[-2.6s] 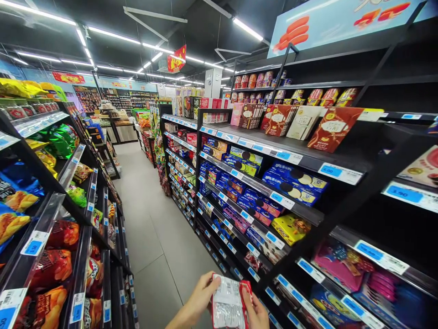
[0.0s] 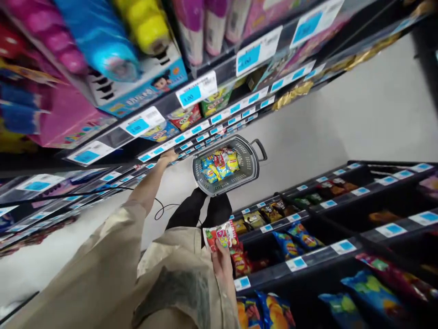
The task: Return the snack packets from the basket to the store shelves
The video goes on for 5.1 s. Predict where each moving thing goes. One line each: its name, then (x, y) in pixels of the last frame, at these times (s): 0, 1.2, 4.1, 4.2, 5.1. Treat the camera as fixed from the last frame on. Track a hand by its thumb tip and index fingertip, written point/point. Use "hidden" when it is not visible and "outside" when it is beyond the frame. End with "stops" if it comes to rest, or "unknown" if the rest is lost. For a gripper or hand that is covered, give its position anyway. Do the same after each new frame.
red and white QQ candy packet: hidden hidden (224, 165) (227, 170) (229, 234)
left hand: (180, 155)/(176, 149) (161, 151)/(155, 148) (182, 152)/(169, 144) (187, 156)/(174, 147) (230, 249)/(228, 217)

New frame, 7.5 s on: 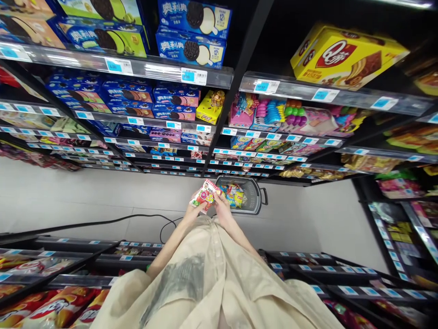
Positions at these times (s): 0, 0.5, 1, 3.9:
red and white QQ candy packet: (205, 196) (209, 193) (215, 192) hidden
left hand: (207, 202)/(202, 191) (207, 204)/(204, 199) (211, 205)/(208, 199) (228, 218)/(230, 218)
right hand: (214, 192)/(213, 193) (218, 189)/(216, 191) (224, 188)/(222, 190) unknown

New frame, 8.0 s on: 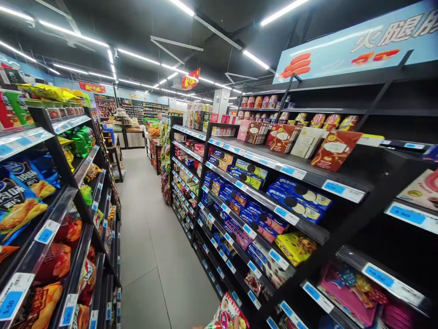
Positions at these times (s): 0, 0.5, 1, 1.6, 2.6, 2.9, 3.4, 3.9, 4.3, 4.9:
red and white QQ candy packet: hidden hidden (229, 323) outside outside outside outside (216, 327) outside (227, 328)

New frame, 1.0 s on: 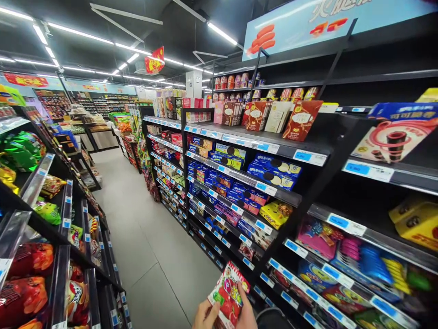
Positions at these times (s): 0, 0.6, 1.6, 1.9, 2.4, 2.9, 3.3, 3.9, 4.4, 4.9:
red and white QQ candy packet: (229, 295) (228, 301) (224, 312) (225, 310) (231, 309) (218, 301) (228, 300) (227, 300) (227, 301) (207, 312)
left hand: (219, 302)/(222, 315) (225, 319)/outside outside outside (220, 325)/(220, 296) (206, 297)/(210, 291) (211, 304)/(215, 312) (211, 305)/(216, 312) (210, 304)/(215, 311) (198, 304)/(187, 289)
right hand: (231, 282)/(224, 286) (236, 280)/(223, 279) (233, 284)/(222, 285) (234, 286)/(223, 284) (239, 290)/(230, 286) (227, 290)/(227, 289) (235, 287)/(241, 279) (235, 288)/(242, 280) (235, 289)/(241, 281) (220, 304)/(215, 306)

